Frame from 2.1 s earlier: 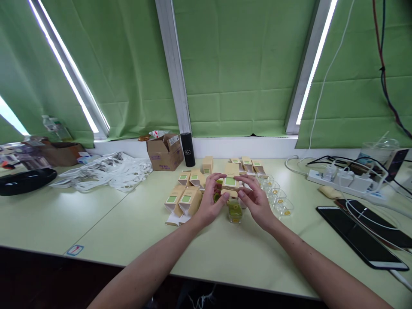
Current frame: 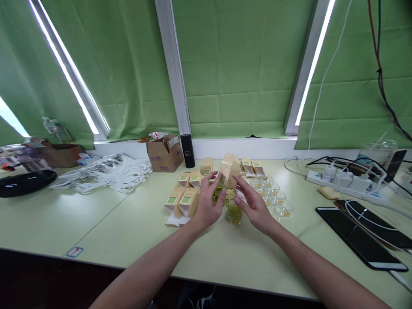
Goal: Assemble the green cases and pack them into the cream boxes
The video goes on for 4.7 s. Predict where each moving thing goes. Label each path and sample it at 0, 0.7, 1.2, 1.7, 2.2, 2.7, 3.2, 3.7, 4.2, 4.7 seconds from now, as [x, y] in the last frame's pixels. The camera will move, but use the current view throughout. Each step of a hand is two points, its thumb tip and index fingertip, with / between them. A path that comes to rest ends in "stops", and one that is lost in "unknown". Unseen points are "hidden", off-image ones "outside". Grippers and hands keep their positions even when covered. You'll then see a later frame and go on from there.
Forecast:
cream cardboard box with green label: [229, 172] [218, 183] [221, 191] [224, 196] [232, 211] [231, 212] [232, 214] stops
assembled green and clear case: [234, 215] [234, 215] [235, 213] [245, 197] [244, 191] [244, 190] [236, 192] [236, 193] [233, 202] [230, 207]
left hand: [224, 190]/[224, 174] [221, 186]/[214, 177] [222, 195]/[219, 182] [225, 201]/[218, 192] [231, 214]/[227, 191] [226, 200]/[232, 195] [226, 201]/[230, 189] [220, 206]/[229, 186] [219, 206]/[226, 185] [220, 206]/[226, 184]
right hand: [235, 198]/[234, 176] [237, 207]/[236, 205] [240, 220]/[235, 210] [249, 197]/[243, 188] [250, 193]/[245, 185] [247, 193]/[245, 185] [239, 196]/[236, 185] [238, 196]/[236, 188] [236, 208]/[235, 200] [235, 205]/[232, 209]

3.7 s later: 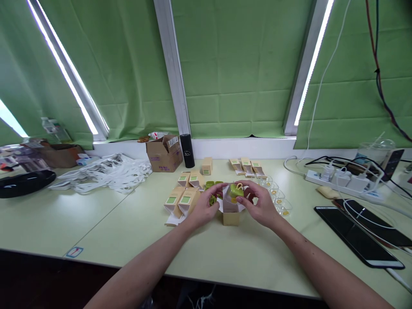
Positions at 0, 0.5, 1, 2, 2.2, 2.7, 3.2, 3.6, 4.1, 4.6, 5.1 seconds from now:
assembled green and clear case: [235, 192] [232, 202] [229, 207] [228, 209] [228, 209] [232, 209] [232, 209] hidden hidden hidden hidden
left hand: [219, 205]/[228, 186] [219, 206]/[226, 184] [219, 206]/[226, 183] [220, 206]/[227, 183] [220, 206]/[227, 184] [222, 200]/[226, 185] [228, 204]/[226, 185] [227, 205]/[225, 187] [227, 205]/[224, 190] [223, 206]/[225, 203] [224, 207]/[226, 205]
right hand: [237, 196]/[235, 187] [235, 207]/[234, 200] [234, 204]/[231, 208] [234, 204]/[232, 211] [233, 203]/[230, 209] [242, 193]/[243, 186] [239, 198]/[239, 188] [235, 202]/[236, 188] [236, 203]/[236, 187] [242, 205]/[238, 201] [240, 207]/[240, 208]

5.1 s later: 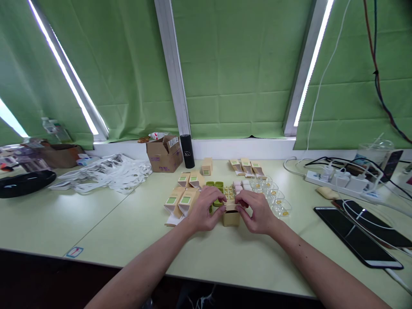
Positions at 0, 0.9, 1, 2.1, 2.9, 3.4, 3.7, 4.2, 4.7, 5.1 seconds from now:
cream cardboard box with green label: [231, 215] [231, 215] [231, 215] [231, 213] [232, 212] [233, 211] [233, 212] [234, 212] [223, 168] [220, 171]
left hand: [224, 207]/[225, 205] [223, 211]/[225, 211] [223, 212]/[225, 212] [217, 204]/[224, 203] [216, 206]/[219, 210] [219, 204]/[221, 208] [228, 207]/[230, 195] [231, 216]/[240, 200] [219, 170]/[224, 158] [219, 174]/[224, 165]
right hand: [240, 207]/[239, 208] [239, 211]/[239, 213] [239, 211]/[239, 213] [242, 212]/[234, 199] [246, 203]/[237, 195] [249, 198]/[241, 191] [251, 192]/[245, 187] [249, 191]/[245, 186] [248, 193]/[243, 188] [246, 193]/[241, 188]

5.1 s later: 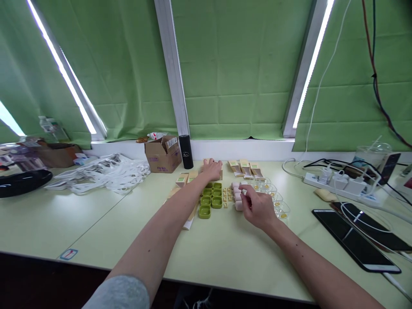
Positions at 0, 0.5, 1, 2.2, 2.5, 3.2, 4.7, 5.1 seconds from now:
cream cardboard box with green label: [219, 173] [216, 168] stops
green case lid: [204, 212] [204, 212] [204, 212] [204, 212] [204, 212] [207, 213] [232, 189] [234, 192]
left hand: [217, 176]/[222, 166] [226, 183]/[225, 175] [225, 178]/[224, 167] [219, 159]/[222, 153] [204, 176]/[208, 176] [201, 215]/[200, 221] [228, 188]/[229, 196] [228, 194]/[226, 179]
right hand: [244, 195]/[240, 190] [242, 198]/[238, 192] [242, 198]/[237, 193] [240, 202]/[234, 201] [236, 205]/[232, 207] [234, 209]/[231, 211] [233, 199]/[235, 186] [233, 199]/[236, 188]

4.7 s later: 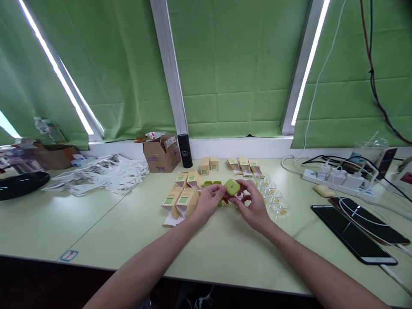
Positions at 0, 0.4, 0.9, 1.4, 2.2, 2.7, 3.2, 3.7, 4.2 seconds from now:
green case lid: [232, 187] [233, 189] [229, 189] [220, 183] [220, 184] [222, 186] [227, 190] [228, 191] [227, 195]
left hand: [228, 186]/[229, 194] [228, 192]/[225, 177] [232, 197]/[230, 182] [221, 190]/[218, 175] [223, 193]/[217, 178] [226, 195]/[219, 180] [229, 200]/[225, 184] [229, 201]/[226, 185] [231, 204]/[231, 188]
right hand: [232, 197]/[235, 184] [233, 196]/[235, 185] [234, 194]/[234, 185] [233, 208]/[227, 210] [233, 203]/[231, 207] [236, 192]/[233, 192] [240, 184]/[238, 186] [236, 193]/[236, 191] [238, 194]/[232, 193]

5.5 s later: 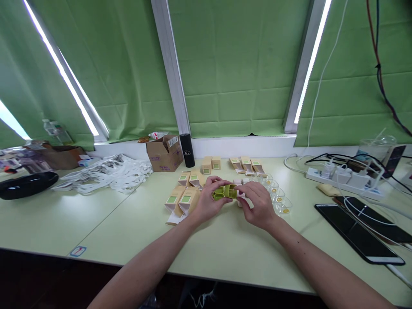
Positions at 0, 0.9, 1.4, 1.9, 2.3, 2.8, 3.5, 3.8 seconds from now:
left hand: [232, 199]/[232, 185] [226, 192]/[226, 194] [226, 192]/[226, 195] [226, 191]/[226, 194] [225, 190]/[225, 194] [224, 189]/[222, 193] [229, 197]/[230, 183] [228, 196]/[230, 184]

